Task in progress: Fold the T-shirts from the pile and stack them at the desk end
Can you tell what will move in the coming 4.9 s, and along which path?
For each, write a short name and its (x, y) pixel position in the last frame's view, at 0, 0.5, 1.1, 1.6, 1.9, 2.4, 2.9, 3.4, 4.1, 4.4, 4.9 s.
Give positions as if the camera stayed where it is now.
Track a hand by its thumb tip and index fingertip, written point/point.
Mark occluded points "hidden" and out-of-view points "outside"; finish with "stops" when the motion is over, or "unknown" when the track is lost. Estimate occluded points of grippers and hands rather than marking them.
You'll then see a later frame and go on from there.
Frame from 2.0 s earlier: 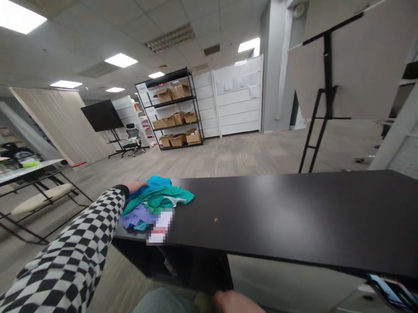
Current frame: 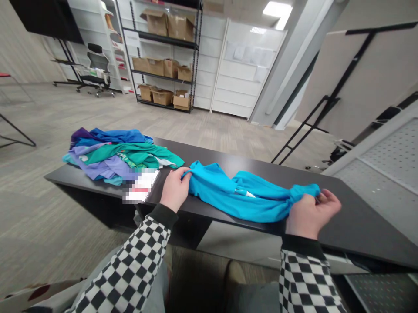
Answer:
turquoise T-shirt with white characters: (247, 197) (224, 196) (208, 209) (201, 203) (203, 203) (221, 206) (218, 207) (222, 208) (225, 207) (223, 203) (222, 199)
left hand: (188, 173)/(192, 171) (204, 196)/(207, 197) (223, 204)/(227, 204) (180, 174)/(185, 167) (204, 198)/(207, 190) (182, 178)/(186, 168) (204, 202)/(203, 184) (195, 186)/(196, 180) (219, 192)/(225, 190) (216, 168)/(221, 169) (215, 167)/(209, 155)
right hand: (305, 193)/(325, 185) (238, 205)/(238, 207) (223, 206)/(222, 200) (226, 202)/(222, 193) (217, 204)/(217, 209) (268, 195)/(267, 191) (249, 195)/(251, 189) (307, 201)/(315, 193) (231, 191)/(225, 191) (229, 173)/(231, 168) (238, 168)/(240, 163)

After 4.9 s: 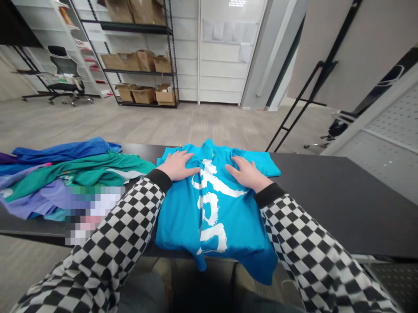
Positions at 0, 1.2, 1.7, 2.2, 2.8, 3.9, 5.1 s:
turquoise T-shirt with white characters: (212, 205) (216, 204) (218, 208) (219, 209) (221, 206) (220, 208) (221, 209)
left hand: (198, 168)/(192, 154) (186, 175)/(177, 157) (197, 182)/(191, 167) (198, 187)/(196, 170) (217, 163)/(212, 153) (217, 165)/(211, 157) (247, 167)/(244, 158)
right hand: (226, 164)/(230, 158) (245, 175)/(251, 162) (243, 176)/(247, 164) (237, 180)/(239, 168) (229, 161)/(230, 153) (232, 163)/(236, 154) (267, 167)/(272, 159)

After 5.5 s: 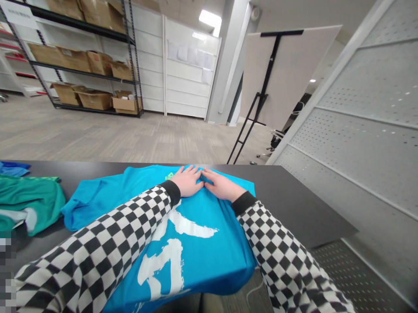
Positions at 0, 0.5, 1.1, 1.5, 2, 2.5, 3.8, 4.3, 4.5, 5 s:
left hand: (204, 182)/(203, 171) (205, 182)/(202, 171) (204, 183)/(203, 172) (205, 183)/(203, 172) (205, 183)/(202, 171) (204, 183)/(202, 171) (205, 183)/(202, 171) (205, 183)/(202, 171) (205, 183)/(202, 171) (210, 188)/(211, 176)
right hand: (204, 182)/(200, 171) (223, 170)/(222, 164) (220, 193)/(218, 176) (223, 165)/(222, 174) (231, 180)/(240, 192) (220, 187)/(230, 202) (223, 185)/(235, 199) (228, 186)/(240, 198) (231, 176)/(239, 186) (234, 168)/(231, 168)

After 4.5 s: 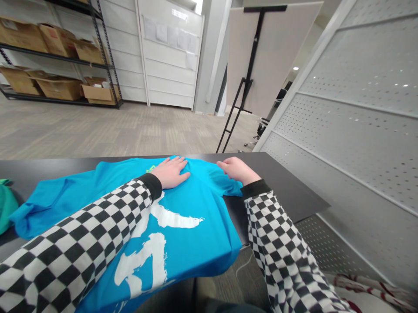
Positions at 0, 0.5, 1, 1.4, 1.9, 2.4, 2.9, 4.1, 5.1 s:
turquoise T-shirt with white characters: (160, 224) (160, 224) (161, 224) (163, 223) (164, 223) (164, 224) (167, 225) (164, 221) (168, 223)
left hand: (190, 173)/(188, 162) (195, 178)/(197, 166) (196, 177)/(192, 163) (196, 176)/(191, 163) (196, 175)/(192, 159) (197, 177)/(192, 162) (197, 177)/(192, 162) (72, 191)/(54, 185) (158, 171)/(152, 159)
right hand: (217, 164)/(225, 173) (220, 156)/(218, 157) (195, 172)/(195, 162) (206, 171)/(211, 161) (212, 164)/(218, 155) (199, 171)/(205, 161) (199, 171)/(207, 161) unknown

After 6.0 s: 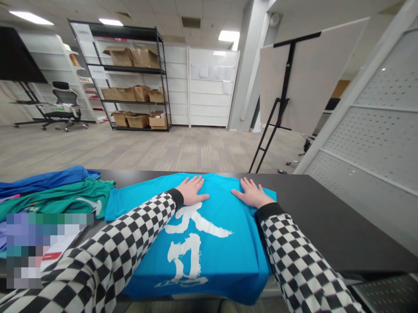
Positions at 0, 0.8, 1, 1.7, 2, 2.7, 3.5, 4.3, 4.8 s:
left hand: (210, 195)/(205, 180) (218, 190)/(210, 177) (222, 186)/(220, 175) (226, 189)/(220, 176) unknown
right hand: (232, 189)/(240, 179) (232, 190)/(240, 179) (231, 189)/(241, 179) (231, 187)/(238, 179) (233, 190)/(241, 182) (246, 191)/(256, 184) (247, 192)/(258, 185) (249, 191)/(260, 184) (252, 191)/(263, 184)

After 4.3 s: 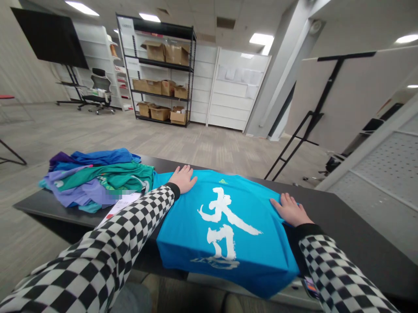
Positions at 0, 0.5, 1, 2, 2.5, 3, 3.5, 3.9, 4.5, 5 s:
turquoise T-shirt with white characters: (223, 222) (228, 223) (225, 222) (223, 224) (224, 225) (232, 229) (232, 229) (232, 229) (232, 229) (230, 225)
smartphone with white cable: (310, 286) (310, 286) (310, 286) (310, 286) (310, 286) (310, 286) (310, 285) (305, 276) (312, 280) (321, 285)
left hand: (196, 176)/(193, 170) (190, 186)/(183, 174) (184, 191)/(179, 177) (186, 187)/(178, 175) (185, 187)/(178, 175) (186, 202)/(187, 189) (178, 209)/(181, 201) (179, 211)/(180, 202) (212, 197)/(208, 185) (222, 195)/(217, 179)
right hand: (272, 198)/(282, 193) (274, 198)/(285, 194) (278, 207)/(288, 200) (272, 199)/(281, 194) (273, 199)/(282, 194) (331, 233)/(317, 229) (313, 305)/outside (313, 300)/(315, 308) (244, 211)/(245, 197) (226, 222)/(230, 205)

